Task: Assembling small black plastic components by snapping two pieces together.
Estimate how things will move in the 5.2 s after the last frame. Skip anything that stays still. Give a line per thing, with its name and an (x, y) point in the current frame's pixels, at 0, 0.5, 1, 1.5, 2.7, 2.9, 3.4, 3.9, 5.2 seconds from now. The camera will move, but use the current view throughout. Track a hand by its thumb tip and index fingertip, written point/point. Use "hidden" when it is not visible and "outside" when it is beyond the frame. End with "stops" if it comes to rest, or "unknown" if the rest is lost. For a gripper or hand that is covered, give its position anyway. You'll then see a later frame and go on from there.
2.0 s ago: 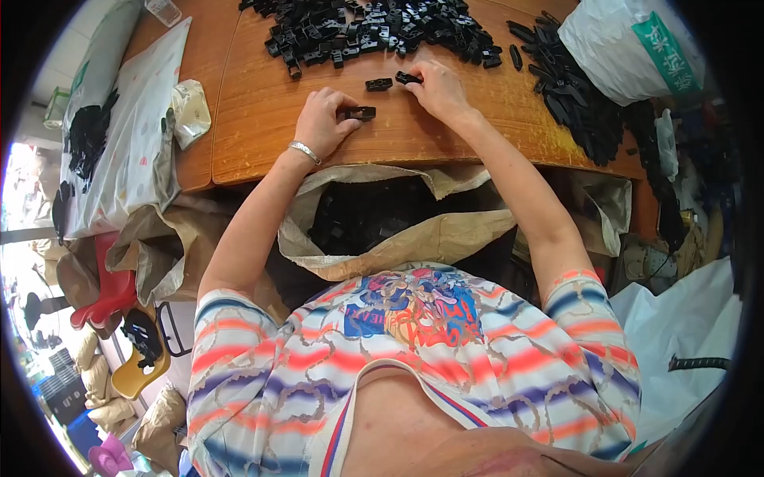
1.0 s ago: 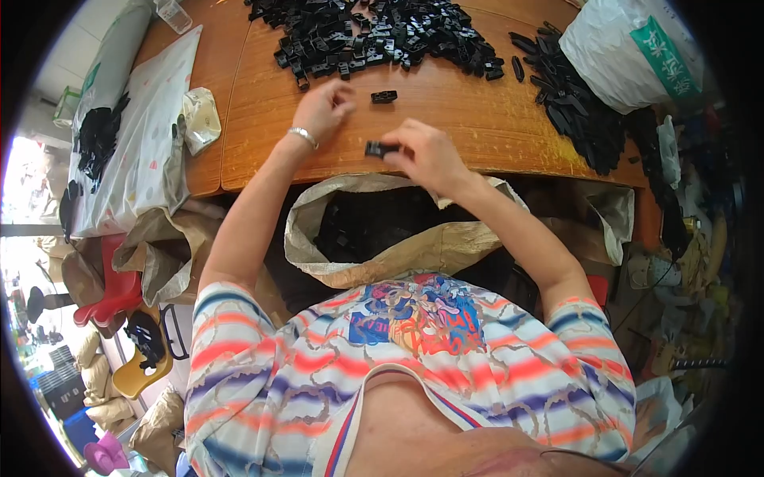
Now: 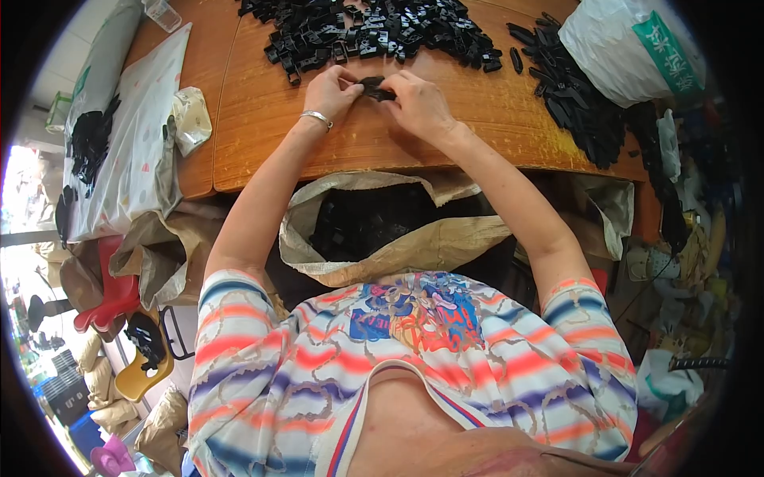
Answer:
black plastic clip insert: (382, 94) (399, 83) (368, 99) (379, 102) hidden hidden hidden hidden hidden
black plastic clip frame: (370, 82) (360, 92) (357, 105) (373, 104) hidden hidden hidden hidden hidden
black plastic clip insert: hidden hidden hidden hidden (398, 65) (391, 89) (370, 107) (373, 110) hidden
left hand: (360, 86)/(353, 81) (353, 93)/(350, 88) (359, 113)/(355, 97) (369, 98)/(361, 96) (351, 108)/(355, 94) (354, 114)/(356, 98) (357, 120)/(351, 107) (360, 106)/(351, 108) (357, 123)/(351, 103)
right hand: (385, 99)/(386, 86) (404, 86)/(406, 76) (371, 105)/(368, 92) (377, 110)/(374, 95) (397, 72)/(402, 61) (396, 95)/(398, 81) (372, 112)/(366, 99) (369, 118)/(368, 106) (385, 62)/(384, 47)

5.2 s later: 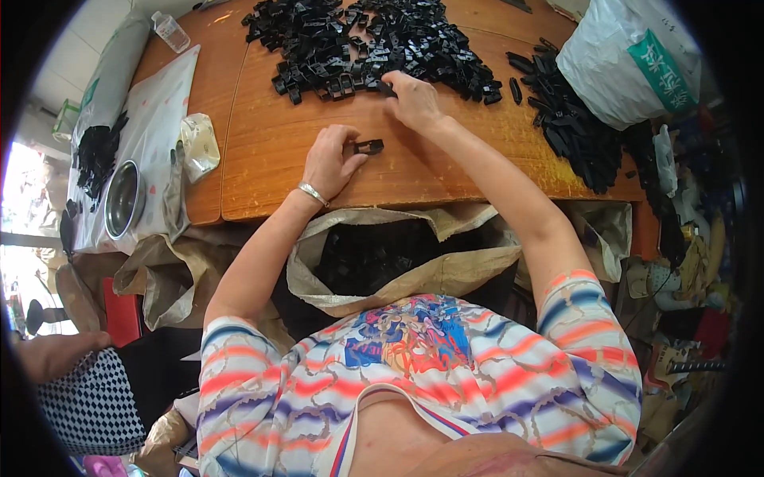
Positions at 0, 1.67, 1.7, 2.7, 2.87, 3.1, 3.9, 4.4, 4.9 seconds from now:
black plastic clip frame: (369, 147) (373, 145) (373, 144) (381, 162) (376, 232) hidden hidden hidden hidden
black plastic clip insert: hidden (425, 128) (424, 126) (391, 160) (384, 228) hidden hidden hidden hidden
black plastic clip frame: (387, 88) (383, 116) (383, 116) (381, 117) (380, 115) (380, 122) (378, 133) (376, 134) (391, 136)
black plastic clip insert: hidden hidden hidden hidden hidden hidden (402, 109) (384, 129) (395, 134)
left hand: (362, 157)/(355, 137) (365, 152)/(359, 139) (366, 151)/(359, 139) (370, 129)/(363, 126) (376, 118)/(363, 102) (377, 129)/(370, 119) (371, 141)/(370, 126) (371, 138)/(365, 126) (376, 135)/(371, 131)
right hand: (389, 95)/(388, 80) (425, 131)/(428, 120) (427, 130)/(429, 119) (394, 168)/(390, 153) (390, 228)/(386, 213) (409, 117)/(410, 114) (406, 117)/(410, 104) (388, 131)/(385, 121) (396, 138)/(393, 128)

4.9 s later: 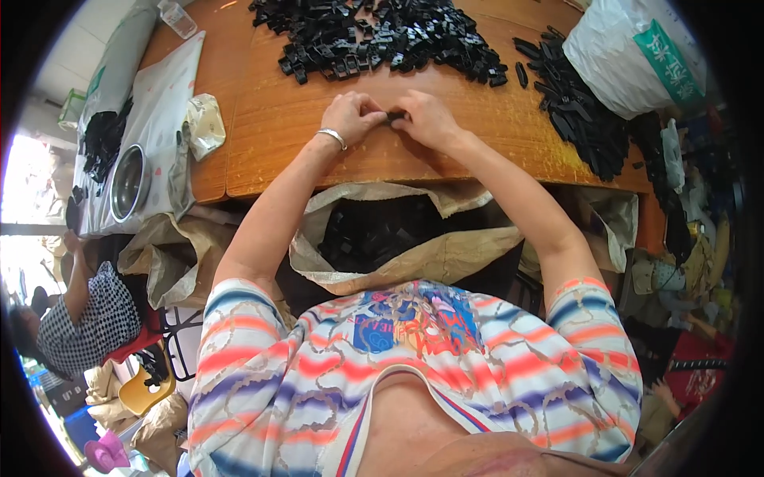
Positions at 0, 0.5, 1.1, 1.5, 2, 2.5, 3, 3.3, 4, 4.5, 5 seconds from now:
black plastic clip insert: hidden hidden (404, 65) (397, 101) (366, 115) (366, 121) hidden hidden hidden hidden hidden
black plastic clip frame: hidden hidden (359, 86) (359, 86) (359, 86) (359, 86) (360, 87) (375, 111) (374, 119) stops
black plastic clip insert: hidden hidden hidden hidden hidden hidden (420, 62) (424, 62) (405, 112) (385, 111) (379, 118)
left hand: (378, 115)/(373, 111) (325, 83)/(334, 76) (357, 120)/(366, 103) (353, 125)/(355, 95) (358, 129)/(358, 96) (359, 116)/(352, 113) (358, 90)/(360, 72) (370, 108)/(367, 106) (372, 127)/(367, 110) (372, 127)/(366, 110) (372, 124)/(367, 118)
right hand: (397, 117)/(395, 108) (392, 207)/(389, 195) (410, 66)/(409, 60) (398, 109)/(412, 105) (371, 119)/(376, 108) (366, 127)/(378, 113) (382, 219)/(383, 202) (420, 67)/(430, 61) (405, 98)/(408, 83) (390, 113)/(385, 100) (380, 125)/(380, 109)

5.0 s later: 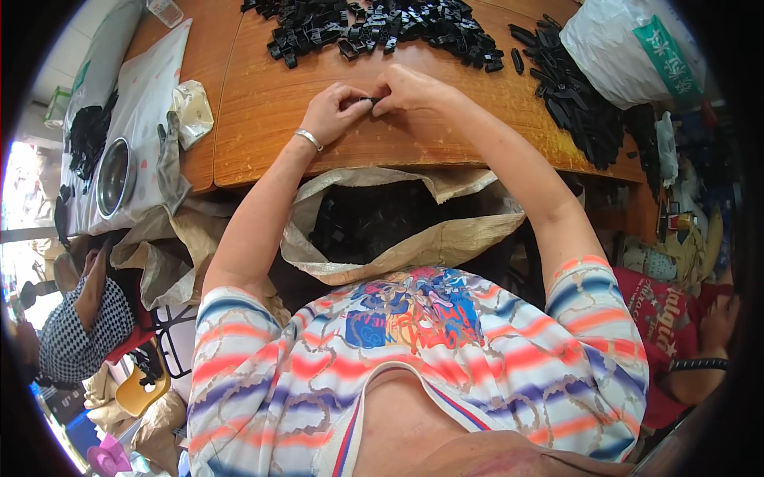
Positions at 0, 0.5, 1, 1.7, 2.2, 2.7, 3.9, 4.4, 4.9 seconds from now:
black plastic clip frame: (371, 104) (370, 119) hidden hidden hidden hidden hidden hidden hidden
black plastic clip insert: (375, 101) (374, 118) hidden hidden hidden hidden hidden hidden hidden
black plastic clip frame: hidden hidden (351, 51) (369, 94) (360, 96) (366, 103) hidden hidden hidden
black plastic clip insert: hidden hidden hidden (390, 75) (372, 91) (369, 100) hidden hidden hidden
black plastic clip insert: hidden hidden hidden hidden hidden hidden (372, 49) (382, 78) (354, 81)
left hand: (368, 107)/(362, 101) (370, 106)/(368, 112) (351, 59)/(352, 48) (368, 100)/(368, 85) (362, 103)/(358, 90) (363, 95)/(356, 96) (358, 80)/(356, 75) (351, 95)/(345, 79) (347, 93)/(344, 81)
right hand: (376, 108)/(375, 92) (381, 126)/(388, 112) (396, 97)/(395, 91) (393, 80)/(401, 70) (374, 95)/(373, 83) (368, 109)/(376, 98) (377, 46)/(372, 41) (387, 82)/(387, 72) (365, 81)/(365, 77)

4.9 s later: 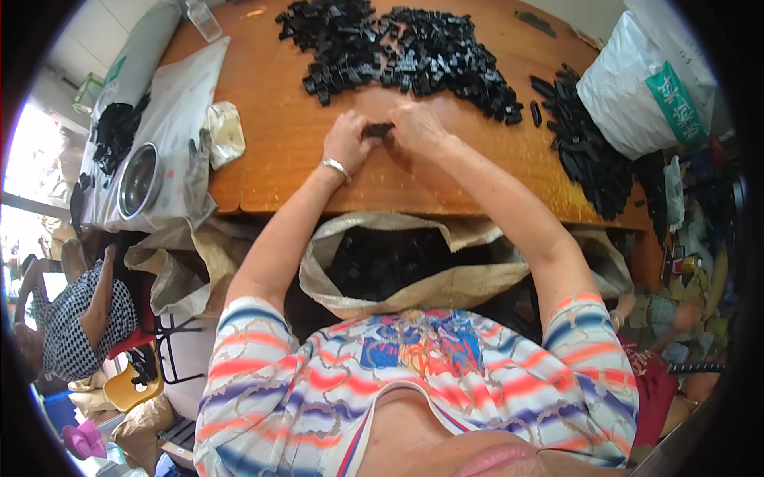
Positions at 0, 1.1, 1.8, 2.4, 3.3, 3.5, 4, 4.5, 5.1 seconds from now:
black plastic clip insert: (383, 128) (380, 129) (377, 143) hidden hidden hidden hidden hidden hidden
left hand: (375, 139)/(373, 126) (374, 118)/(366, 121) (379, 129)/(375, 127) (385, 283)/(398, 261) (392, 282)/(408, 248) (388, 276)/(405, 245) (336, 107)/(326, 77) (376, 129)/(373, 102) (369, 169)/(379, 156)
right hand: (393, 128)/(393, 125) (389, 133)/(389, 124) (377, 146)/(384, 143) (414, 287)/(409, 268) (460, 250)/(461, 244) (436, 264)/(436, 249) (489, 104)/(510, 89) (435, 108)/(453, 84) (458, 134)/(457, 122)

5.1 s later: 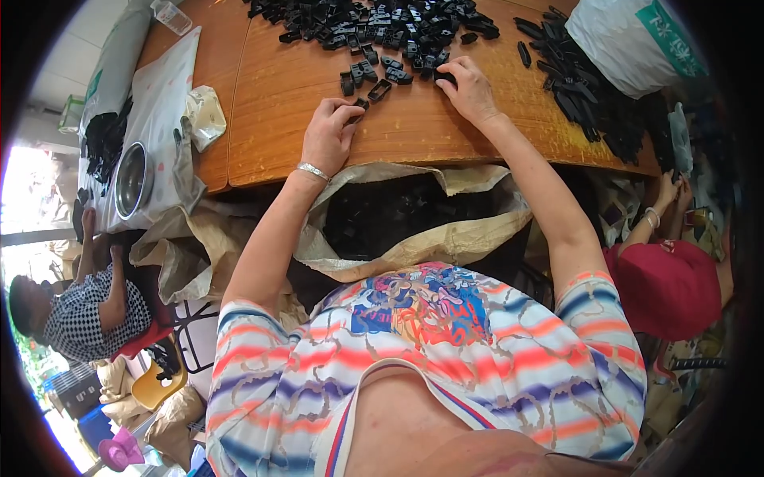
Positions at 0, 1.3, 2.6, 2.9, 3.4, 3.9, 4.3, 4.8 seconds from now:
black plastic clip frame: (359, 106) (374, 117) (379, 124) (385, 129) hidden hidden hidden hidden
black plastic clip insert: (443, 79) (432, 106) (385, 122) (391, 127) hidden hidden hidden hidden
black plastic clip frame: (380, 91) (380, 91) (380, 91) (380, 91) (384, 90) (391, 109) stops
black plastic clip insert: hidden (442, 81) (442, 81) (442, 81) (442, 81) (433, 84) (442, 103) (401, 105)
left hand: (352, 125)/(360, 110) (370, 129)/(372, 125) (372, 128)/(364, 120) (375, 125)/(365, 123) (384, 101)/(379, 88) (377, 106)/(390, 94) (382, 117)/(378, 99) (384, 118)/(377, 104)
right hand: (442, 80)/(440, 68) (444, 104)/(431, 93) (383, 130)/(380, 115) (387, 134)/(386, 119) (404, 171)/(403, 163) (433, 89)/(436, 79) (438, 107)/(442, 92) (395, 112)/(398, 99)

